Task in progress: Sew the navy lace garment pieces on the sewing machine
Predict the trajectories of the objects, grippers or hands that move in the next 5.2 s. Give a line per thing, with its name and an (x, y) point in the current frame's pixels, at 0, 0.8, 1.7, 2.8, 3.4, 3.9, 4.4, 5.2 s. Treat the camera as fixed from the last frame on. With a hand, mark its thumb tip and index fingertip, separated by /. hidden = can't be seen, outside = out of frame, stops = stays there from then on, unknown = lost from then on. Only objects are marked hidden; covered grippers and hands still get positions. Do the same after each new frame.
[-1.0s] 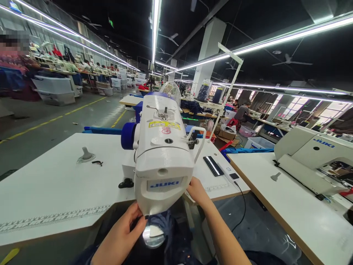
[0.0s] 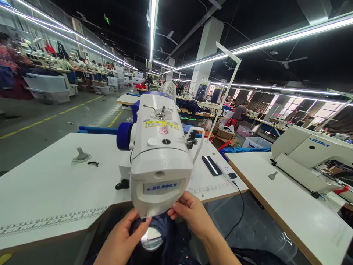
navy lace garment: (168, 239) (155, 255) (156, 255) (167, 247) (167, 248) (166, 250) (166, 245) (168, 246)
left hand: (151, 215)/(150, 209) (152, 215)/(150, 215) (153, 214)/(150, 219) (150, 212)/(151, 222) (150, 214)/(142, 228) (153, 214)/(139, 234) (146, 211)/(147, 204) (147, 210)/(147, 199)
right hand: (174, 205)/(171, 201) (163, 219)/(157, 218) (159, 217)/(157, 218) (160, 212)/(161, 209) (160, 212)/(161, 209) (160, 213)/(162, 209) (169, 210)/(166, 206) (171, 212)/(170, 208)

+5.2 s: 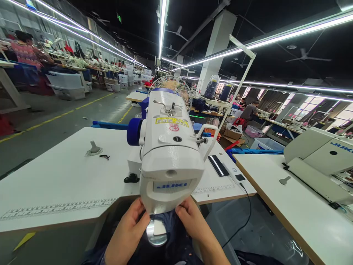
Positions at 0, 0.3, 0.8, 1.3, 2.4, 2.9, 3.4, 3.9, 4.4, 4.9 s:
navy lace garment: (173, 243) (173, 242) (172, 241) (168, 238) (172, 263) outside outside (165, 245) (171, 231) (171, 231)
left hand: (154, 205)/(153, 194) (154, 204)/(155, 194) (154, 205)/(155, 200) (147, 204)/(145, 209) (150, 247)/(148, 256) outside unknown
right hand: (177, 209)/(176, 205) (176, 209)/(176, 205) (176, 208)/(176, 207) (171, 208)/(171, 206) (191, 238)/(189, 231) (170, 254)/(159, 257) outside (174, 216)/(173, 210) (181, 175)/(182, 173) (185, 175)/(186, 173)

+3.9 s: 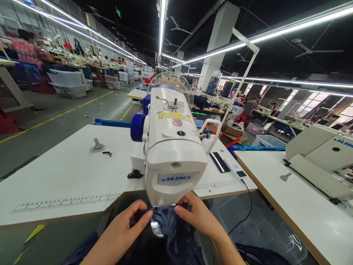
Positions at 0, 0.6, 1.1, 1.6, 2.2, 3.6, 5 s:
navy lace garment: (168, 236) (174, 223) (174, 223) (174, 224) (176, 232) (170, 237) (175, 228)
left hand: (154, 211)/(147, 218) (159, 204)/(157, 202) (158, 204)/(156, 198) (159, 202)/(158, 199) (160, 205)/(159, 201) (160, 204)/(158, 207) (154, 200)/(152, 191)
right hand: (177, 209)/(176, 204) (183, 171)/(184, 169) (186, 171)/(188, 169) (192, 167)/(191, 171) (176, 204)/(175, 205) (169, 210)/(171, 209) (179, 203)/(177, 198)

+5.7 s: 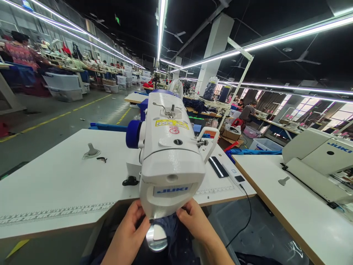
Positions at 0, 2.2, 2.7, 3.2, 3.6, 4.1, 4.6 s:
navy lace garment: (172, 241) (169, 257) outside outside outside (175, 255) (173, 242)
right hand: (178, 212)/(177, 208) (178, 220)/(178, 213) (199, 251)/(194, 249) outside outside (176, 204)/(175, 204) (182, 175)/(184, 173)

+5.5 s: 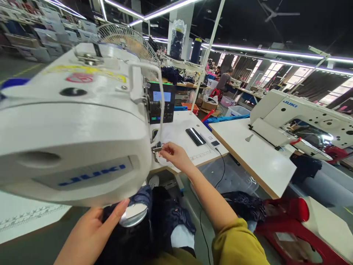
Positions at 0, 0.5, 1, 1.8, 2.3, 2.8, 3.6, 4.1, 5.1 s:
navy lace garment: (148, 225) (144, 230) (143, 231) (139, 234) (144, 229) (152, 223) (148, 219) stops
left hand: (127, 200)/(125, 200) (126, 199)/(126, 200) (126, 199)/(127, 198) (126, 198)/(126, 201) (125, 197)/(123, 204) (121, 197)/(122, 199) (107, 197)/(112, 188) (110, 198)/(112, 193) (117, 197)/(120, 190)
right hand: (161, 153)/(161, 154) (139, 194)/(143, 193) (147, 195)/(140, 194) (146, 196)/(137, 192) (135, 197)/(135, 183) unknown

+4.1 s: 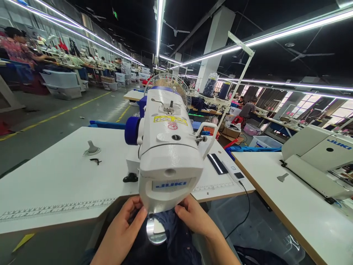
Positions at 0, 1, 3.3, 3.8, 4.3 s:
white paper slip: hidden hidden (230, 247) (233, 254) hidden
right hand: (178, 209)/(176, 203) (178, 208)/(176, 203) (236, 236)/(229, 237) (235, 240)/(231, 240) (185, 221)/(184, 206)

